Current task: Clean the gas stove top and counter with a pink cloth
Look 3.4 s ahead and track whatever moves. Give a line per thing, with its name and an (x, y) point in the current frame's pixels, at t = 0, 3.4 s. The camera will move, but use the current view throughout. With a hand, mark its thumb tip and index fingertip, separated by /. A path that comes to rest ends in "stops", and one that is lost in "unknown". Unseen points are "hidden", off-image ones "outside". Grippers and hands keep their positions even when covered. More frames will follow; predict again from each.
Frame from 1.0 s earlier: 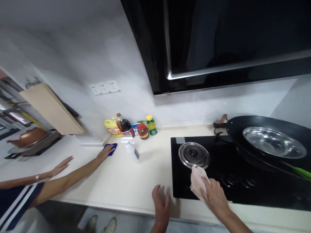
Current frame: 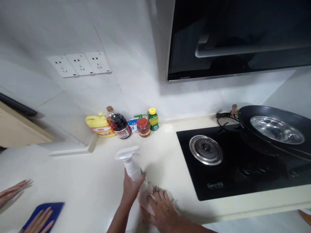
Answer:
pink cloth: (150, 199) (176, 215)
white spray bottle: (134, 170) outside
left hand: (144, 173)/(137, 168) outside/(278, 216)
right hand: (150, 216)/(148, 196) (288, 171)/(271, 164)

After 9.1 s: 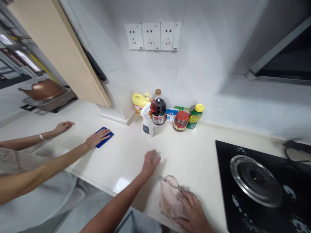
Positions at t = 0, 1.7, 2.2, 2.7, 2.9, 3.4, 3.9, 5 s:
pink cloth: (173, 197) (194, 209) (193, 200) (185, 191) (189, 181) (188, 172) (196, 146) (190, 198)
left hand: (158, 157)/(156, 152) (160, 205)/(158, 204) (171, 186)/(172, 177) (176, 204)/(174, 183) (184, 194)/(181, 173) (148, 185)/(149, 173) (142, 188)/(140, 175) (139, 184)/(138, 175)
right hand: (179, 220)/(176, 199) (218, 213)/(203, 198) (224, 199)/(221, 197) (203, 189)/(208, 180) (204, 174)/(212, 169) (199, 156)/(204, 153) (202, 129)/(202, 128) (186, 200)/(179, 182)

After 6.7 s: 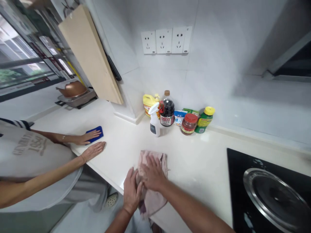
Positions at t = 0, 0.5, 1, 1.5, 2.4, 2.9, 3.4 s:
pink cloth: (153, 181) (177, 210) (198, 189) (208, 148) (201, 207) (206, 201) (202, 205)
left hand: (139, 182)/(137, 171) (144, 183)/(143, 173) (155, 181)/(154, 171) unknown
right hand: (141, 181)/(142, 164) outside/(164, 212) (193, 177)/(192, 164) (205, 140)/(209, 134) (194, 188)/(201, 175) (202, 195)/(206, 179) (202, 213)/(205, 187)

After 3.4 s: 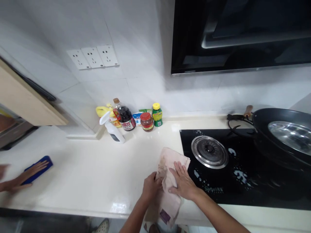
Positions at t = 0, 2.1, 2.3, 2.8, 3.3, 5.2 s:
pink cloth: (169, 184) (175, 208) (176, 208) (112, 204) (114, 206) (162, 141)
left hand: (160, 179)/(160, 177) (196, 229)/(188, 201) outside/(186, 203) (110, 224)/(113, 198) (116, 224)/(119, 200) (170, 142)/(167, 135)
right hand: (169, 191)/(169, 169) (199, 206)/(196, 204) (191, 207)/(187, 207) (179, 217)/(176, 218) (189, 217)/(186, 217) unknown

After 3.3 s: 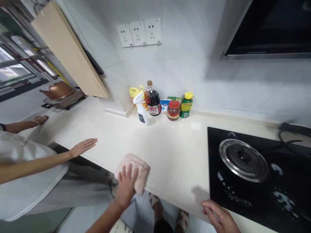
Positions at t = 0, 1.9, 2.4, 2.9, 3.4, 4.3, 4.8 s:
pink cloth: (133, 172) (184, 131) (188, 178) (190, 179) (199, 177) (213, 172) (247, 205)
left hand: (134, 187)/(137, 169) (193, 135)/(191, 127) (196, 204)/(201, 186) (200, 199)/(203, 191) (203, 183)/(205, 169) (178, 158)/(179, 154) (179, 160)/(178, 154)

